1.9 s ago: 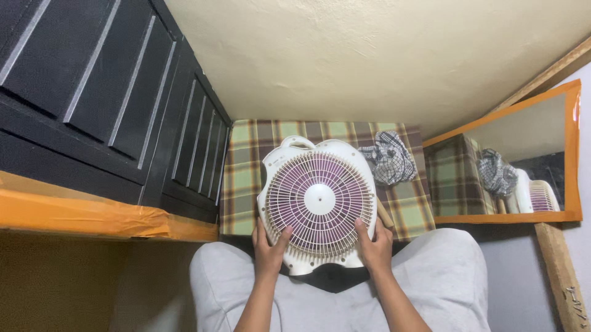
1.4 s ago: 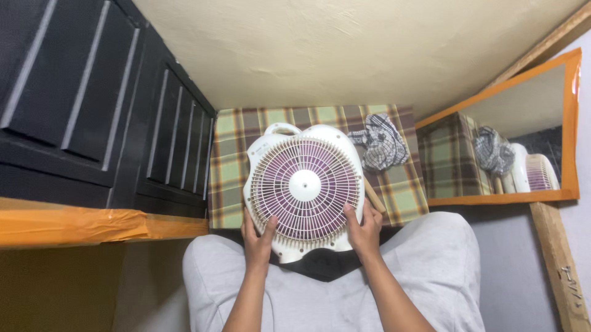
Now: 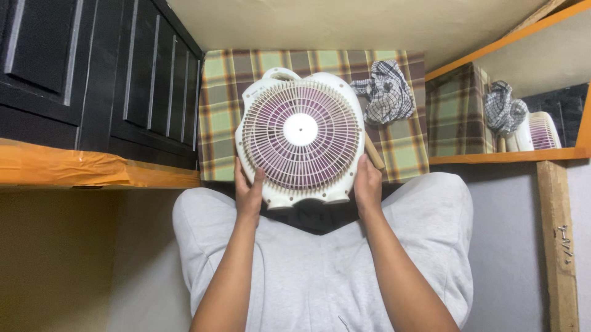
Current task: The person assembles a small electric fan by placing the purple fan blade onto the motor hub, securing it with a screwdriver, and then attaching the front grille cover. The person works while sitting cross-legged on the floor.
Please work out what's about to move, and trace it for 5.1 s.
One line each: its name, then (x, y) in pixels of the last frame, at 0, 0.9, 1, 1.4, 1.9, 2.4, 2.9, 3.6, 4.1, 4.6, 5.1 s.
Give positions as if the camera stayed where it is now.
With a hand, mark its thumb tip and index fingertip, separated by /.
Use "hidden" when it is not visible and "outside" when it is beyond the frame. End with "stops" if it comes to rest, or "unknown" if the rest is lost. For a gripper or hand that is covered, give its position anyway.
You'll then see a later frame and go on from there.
left hand: (263, 167)/(240, 158) (278, 176)/(251, 164) (280, 178)/(250, 163) (282, 179)/(243, 164) (286, 201)/(243, 164) (288, 201)/(244, 170) (299, 205)/(251, 180) (306, 206)/(254, 179) (301, 202)/(253, 174) (299, 201)/(254, 168) (262, 183)/(254, 175)
right hand: (362, 157)/(353, 153) (337, 192)/(340, 191) (338, 193)/(340, 192) (338, 194)/(343, 185) (339, 192)/(349, 170) (345, 186)/(354, 162) (347, 184)/(352, 160) (347, 181)/(353, 157) (346, 182)/(357, 157) (343, 185)/(357, 163) (339, 190)/(353, 164)

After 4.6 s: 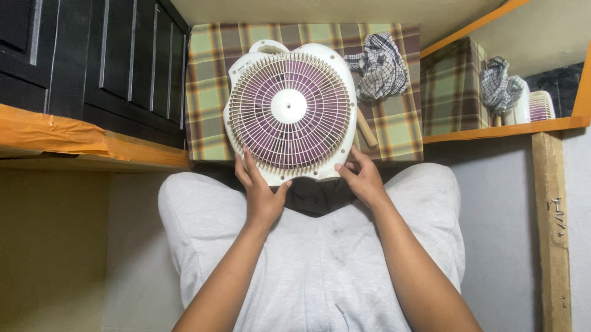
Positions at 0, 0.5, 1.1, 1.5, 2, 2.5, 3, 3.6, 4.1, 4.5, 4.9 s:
left hand: (290, 182)/(242, 147) (251, 164)/(244, 156) (253, 165)/(239, 156) (255, 166)/(246, 158) (254, 168)/(242, 161) (255, 168)/(239, 159) (250, 163)/(236, 155) (247, 161)/(232, 154) (253, 164)/(234, 156) (246, 161)/(237, 157) (250, 162)/(240, 158)
right hand: (336, 166)/(351, 143) (331, 171)/(347, 144) (330, 172)/(346, 145) (333, 171)/(348, 144) (342, 159)/(348, 149) (341, 154)/(334, 155) (351, 149)/(336, 148) (346, 149)/(336, 146) (337, 153)/(358, 132) (336, 156)/(358, 136) (340, 158)/(361, 138)

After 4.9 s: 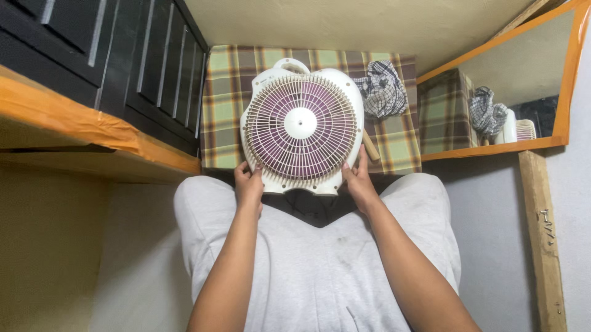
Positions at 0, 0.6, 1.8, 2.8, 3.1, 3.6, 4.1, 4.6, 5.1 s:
left hand: (259, 167)/(248, 163) (250, 136)/(227, 140) (249, 96)/(258, 97) (246, 99)/(255, 99) (246, 99)/(256, 103) (246, 104)/(256, 100) stops
right hand: (343, 163)/(362, 147) (365, 136)/(371, 121) (360, 91)/(353, 101) (357, 90)/(358, 81) (357, 89)/(357, 81) (364, 79)/(350, 97) (361, 75)/(353, 100) (361, 75)/(347, 92) (360, 79)/(348, 99)

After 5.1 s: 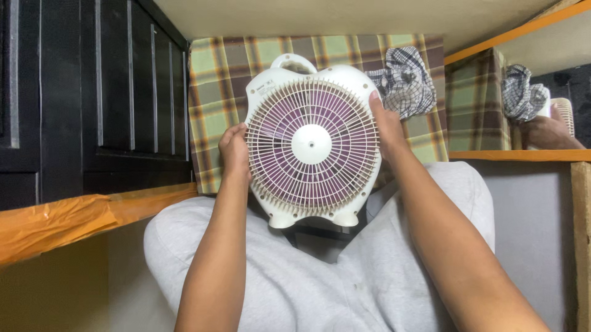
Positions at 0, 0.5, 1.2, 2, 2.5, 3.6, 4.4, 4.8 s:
white fan grille cover: (311, 144) (305, 138) (306, 138) (297, 142) (296, 143) (294, 141) (285, 139) (287, 138)
white fan body with purple blade: (311, 141) (305, 136) (306, 136) (298, 143) (296, 145) (295, 144) stops
left hand: (242, 126)/(248, 123) (234, 124)/(240, 121) (233, 116)/(243, 118) (280, 187)/(267, 176) (277, 188)/(262, 176) (274, 182)/(257, 183) (258, 175)/(252, 171) (259, 173)/(251, 172)
right hand: (376, 94)/(361, 113) (385, 93)/(366, 106) (389, 94)/(372, 117) (366, 112)/(369, 106) (361, 139)/(353, 145) (349, 167)/(341, 169) (341, 174)/(339, 168) (340, 185)/(340, 187)

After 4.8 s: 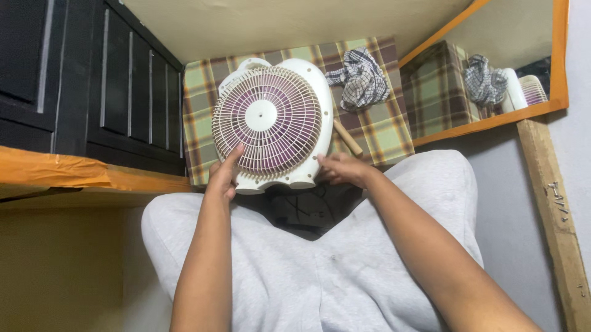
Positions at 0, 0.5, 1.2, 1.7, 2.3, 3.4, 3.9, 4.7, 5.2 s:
left hand: (243, 148)/(239, 154) (238, 145)/(235, 150) (234, 145)/(214, 167) (283, 172)/(293, 173) (287, 177)/(290, 181) (282, 173)/(273, 173) (277, 176)/(267, 171) (259, 174)/(252, 171) (257, 176)/(227, 181)
right hand: (318, 156)/(322, 164) (316, 178)/(317, 184) (316, 151)/(317, 162) (306, 167)/(312, 161) (306, 162)/(306, 164) (306, 164)/(334, 128) (335, 125)/(328, 134) (336, 122)/(325, 131) (336, 123)/(325, 129)

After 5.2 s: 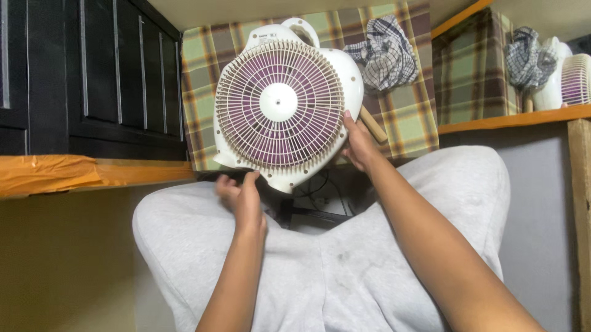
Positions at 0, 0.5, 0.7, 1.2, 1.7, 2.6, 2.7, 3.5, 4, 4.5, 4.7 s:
left hand: (258, 173)/(225, 175) (236, 102)/(222, 99) (237, 107)/(237, 108) (246, 131)/(234, 104) (256, 108)/(206, 68) (267, 104)/(220, 65) (267, 104)/(221, 67) (268, 105)/(221, 67) (260, 86)/(217, 71) (250, 72)/(234, 76) (251, 73)/(233, 76)
right hand: (348, 114)/(335, 119) (350, 109)/(333, 111) (349, 104)/(332, 108) (359, 92)/(344, 98) (350, 90)/(357, 75) (343, 89)/(355, 69) (343, 90)/(354, 68) (342, 85)/(354, 64) (347, 84)/(352, 66) stops

